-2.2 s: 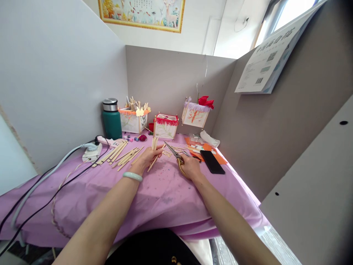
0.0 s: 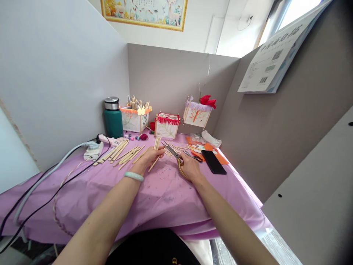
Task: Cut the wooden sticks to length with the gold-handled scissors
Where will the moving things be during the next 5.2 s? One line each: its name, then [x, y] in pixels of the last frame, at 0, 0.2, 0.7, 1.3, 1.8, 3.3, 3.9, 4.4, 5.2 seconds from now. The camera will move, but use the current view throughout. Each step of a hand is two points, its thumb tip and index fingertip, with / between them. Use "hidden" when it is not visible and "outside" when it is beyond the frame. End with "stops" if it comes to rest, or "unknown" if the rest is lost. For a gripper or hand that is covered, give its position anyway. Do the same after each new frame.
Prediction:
small bundle of wooden sticks: [156, 152] [157, 151] [156, 151] [155, 151] [156, 151] [143, 145] [143, 146] [131, 145] [129, 145]
left hand: [167, 151]/[167, 150] [167, 151]/[167, 151] [168, 151]/[167, 151] [167, 152]/[168, 148] [167, 150]/[167, 148] [147, 137]/[149, 134] [150, 141]/[153, 136] [131, 135]/[133, 133] [128, 134]/[119, 132]

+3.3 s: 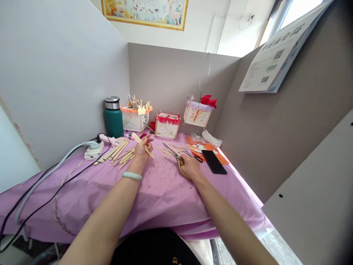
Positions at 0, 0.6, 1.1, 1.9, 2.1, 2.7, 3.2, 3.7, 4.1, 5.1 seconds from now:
small bundle of wooden sticks: [143, 145] [143, 145] [132, 144] [129, 144] [129, 144] [157, 149] stops
left hand: [148, 137]/[149, 133] [150, 141]/[153, 136] [132, 135]/[134, 132] [128, 133]/[119, 131] [127, 134]/[119, 131] [166, 146]/[165, 149] [162, 143]/[165, 145] [163, 146]/[165, 142] [166, 147]/[164, 146] [166, 148]/[165, 146]

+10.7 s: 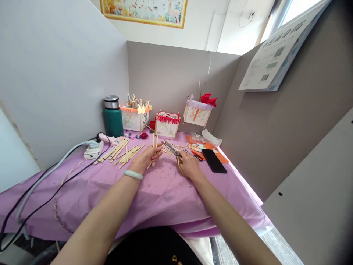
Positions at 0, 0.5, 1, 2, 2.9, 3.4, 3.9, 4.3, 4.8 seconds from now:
small bundle of wooden sticks: [154, 149] [154, 149] [154, 149] [154, 149] [146, 139] [157, 148] stops
left hand: [163, 148]/[162, 147] [163, 147]/[163, 145] [163, 147]/[165, 146] [162, 147]/[165, 144] [150, 141]/[151, 138] [163, 143]/[165, 143] stops

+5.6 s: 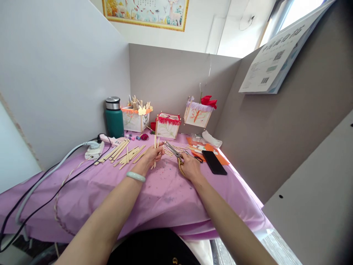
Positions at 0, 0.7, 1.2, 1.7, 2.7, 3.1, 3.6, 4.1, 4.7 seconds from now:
small bundle of wooden sticks: [156, 150] [156, 151] [155, 151] [156, 151] [155, 151] [155, 151] [156, 151] [154, 150] [146, 146]
left hand: [164, 147]/[164, 145] [165, 147]/[164, 146] [165, 148]/[165, 145] [165, 148]/[168, 144] [165, 148]/[166, 146] [163, 148]/[164, 146] [165, 148]/[167, 147] [159, 142]/[160, 144] [149, 139]/[150, 141]

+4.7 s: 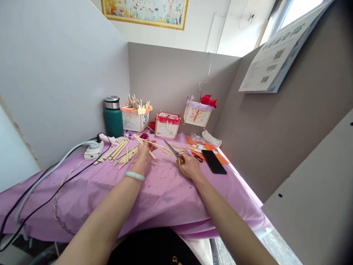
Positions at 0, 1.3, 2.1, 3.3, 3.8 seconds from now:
small bundle of wooden sticks: [146, 146] [143, 142] [157, 150] stops
left hand: [149, 139]/[150, 141] [147, 139]/[150, 140] [167, 145]/[166, 143] [165, 147]/[166, 142] [166, 147]/[165, 145]

